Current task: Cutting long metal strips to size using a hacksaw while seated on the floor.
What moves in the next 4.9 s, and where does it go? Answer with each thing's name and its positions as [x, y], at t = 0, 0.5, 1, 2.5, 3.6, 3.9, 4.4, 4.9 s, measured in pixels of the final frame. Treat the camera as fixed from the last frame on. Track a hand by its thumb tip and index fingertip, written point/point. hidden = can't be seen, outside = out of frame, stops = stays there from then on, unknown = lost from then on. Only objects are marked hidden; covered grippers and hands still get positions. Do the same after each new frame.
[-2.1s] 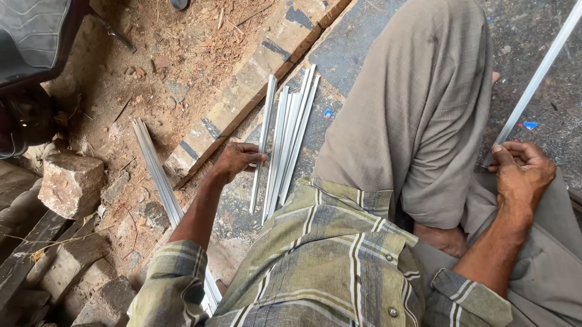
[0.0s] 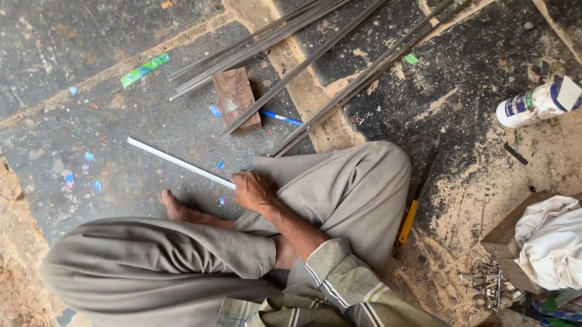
short silver metal strip: [185, 165] [180, 170] [178, 158] [229, 192] [268, 180] [268, 185] [278, 178] [278, 178]
long metal strip: [305, 65] [305, 65] [305, 65] [305, 65] [305, 65] [305, 65] [305, 57] [334, 96]
right hand: [239, 188]/[236, 185] [225, 193]/[229, 190] [225, 195]/[228, 197] [292, 177]/[287, 177] [287, 173]/[284, 178] [268, 169]/[275, 175] [260, 144]/[268, 145] [307, 86]/[298, 86]

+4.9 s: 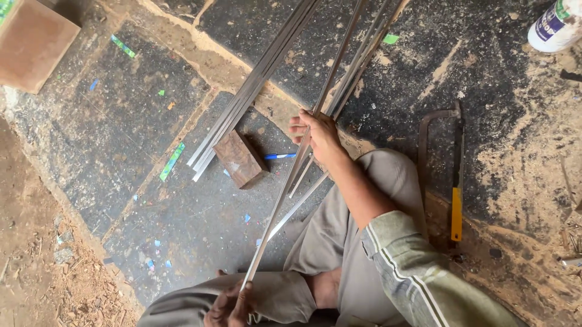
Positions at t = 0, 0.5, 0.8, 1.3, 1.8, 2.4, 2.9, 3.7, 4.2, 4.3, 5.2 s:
long metal strip: [316, 114] [295, 117] [278, 118] [278, 113] [272, 115] stops
long metal strip: [346, 84] [346, 84] [346, 84] [341, 100] [340, 110] [331, 108] [327, 91] [328, 92] [323, 116] [318, 117] [323, 112]
left hand: [244, 286]/[242, 285] [244, 246]/[245, 249] [232, 220]/[233, 223] [221, 218]/[217, 214] [239, 217]/[238, 216] [279, 203]/[274, 197] [274, 188]/[275, 185] [268, 189]/[268, 186] [272, 200]/[275, 194] [272, 200]/[275, 194] [242, 219]/[245, 221]
right hand: [302, 111]/[298, 114] [291, 128]/[287, 131] [344, 105]/[342, 108] [330, 133]/[334, 143] [332, 134]/[331, 136] [329, 123]/[327, 129] [309, 127]/[313, 135] [305, 126]/[310, 124] [317, 127]/[320, 128] [317, 126]/[321, 129] [309, 140]/[310, 141]

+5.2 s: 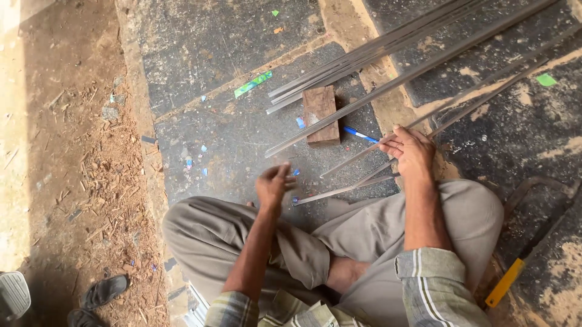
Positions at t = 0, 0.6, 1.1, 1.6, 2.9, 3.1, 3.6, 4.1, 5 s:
long metal strip: [405, 78] [407, 83] [420, 92] [408, 108] outside [263, 13] [309, 66] [344, 33] [185, 106]
long metal strip: [446, 105] [417, 99] [425, 94] [406, 110] hidden hidden hidden hidden hidden
left hand: [287, 164]/[286, 166] [268, 159]/[272, 157] [280, 173]/[281, 171] [285, 170]/[292, 176] [296, 146]/[290, 114] outside outside [244, 9]/[296, 48] [203, 106]/[245, 115]
right hand: [396, 124]/[394, 125] [382, 120]/[376, 118] [371, 125]/[364, 123] [364, 138]/[364, 141] [312, 50]/[290, 77] [268, 91]/[268, 114] [284, 116]/[273, 116] [306, 118]/[299, 101] [374, 44]/[373, 46]

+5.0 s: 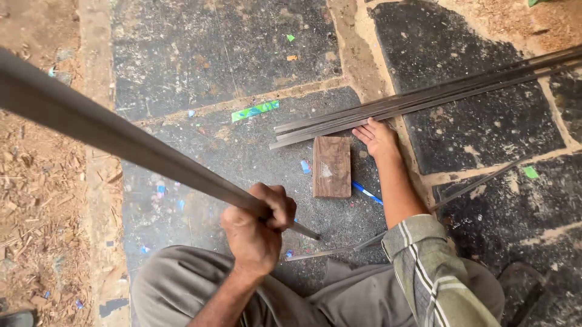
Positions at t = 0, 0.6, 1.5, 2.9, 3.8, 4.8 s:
long metal strip: [182, 168] [238, 137] [323, 174] [259, 225] [297, 208] [343, 256]
long metal strip: [423, 105] [435, 110] [352, 170] hidden hidden hidden
long metal strip: hidden hidden hidden [430, 110] [492, 184] [346, 256]
left hand: [240, 211]/[279, 215] [240, 175]/[273, 189] [311, 172]/[327, 192] [160, 232]/[279, 236] [279, 242]/[328, 226] outside/[430, 289]
right hand: [371, 115]/[366, 115] [436, 106]/[435, 101] [321, 222]/[315, 212] [387, 122]/[380, 126] [456, 205]/[460, 195] [321, 264]/[326, 255]

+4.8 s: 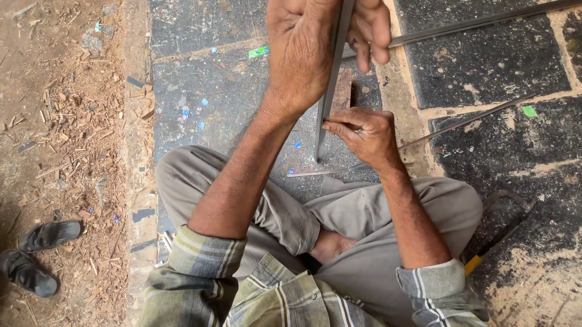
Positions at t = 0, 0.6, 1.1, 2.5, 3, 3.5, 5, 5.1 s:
long metal strip: [335, 64] [222, 55] [304, 130] hidden hidden [346, 96] [315, 90] [250, 49]
long metal strip: hidden [437, 34] [409, 64] [372, 77] [370, 78] [371, 53] hidden hidden
long metal strip: hidden [454, 14] [454, 14] [454, 14] [454, 14] hidden [412, 46] [434, 39]
left hand: outside/[379, 0] [188, 49]/[257, 84] [245, 5]/[291, 49] unknown
right hand: [325, 126]/[330, 117] [385, 80]/[382, 83] [375, 71]/[374, 73] [341, 131]/[338, 123] [335, 136]/[334, 128] [333, 131]/[335, 122] [392, 49]/[387, 53] [418, 44]/[412, 47]

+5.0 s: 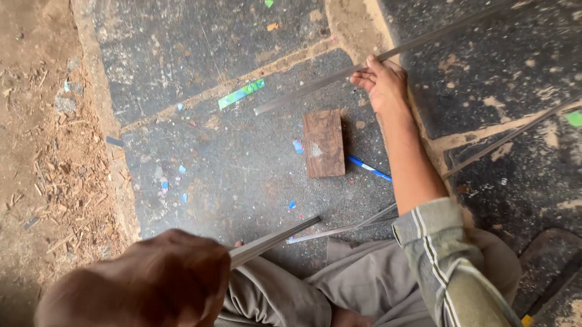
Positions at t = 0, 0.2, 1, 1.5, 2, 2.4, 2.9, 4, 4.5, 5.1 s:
long metal strip: [246, 253] [131, 256] [255, 290] [244, 261] [268, 243] [276, 237] [290, 220] [297, 224] [298, 227] [299, 231]
long metal strip: [396, 52] [420, 52] [309, 194] [333, 160] [334, 191] [338, 185] [305, 191] hidden hidden hidden
left hand: [107, 197]/[199, 209] [84, 222]/[187, 230] [199, 270]/[311, 189] [169, 215]/[267, 172] [245, 196]/[285, 131] [237, 175]/[309, 140] [193, 293]/[307, 223] [205, 276]/[296, 227] [215, 282]/[311, 215] [229, 267]/[315, 207]
right hand: [373, 56]/[368, 61] [400, 59]/[394, 61] [310, 239]/[303, 223] [311, 233]/[303, 213] [309, 247]/[302, 227] [312, 242]/[305, 225] [307, 232]/[306, 215] [304, 219]/[311, 218] [313, 214]/[317, 220] [305, 215]/[312, 221]

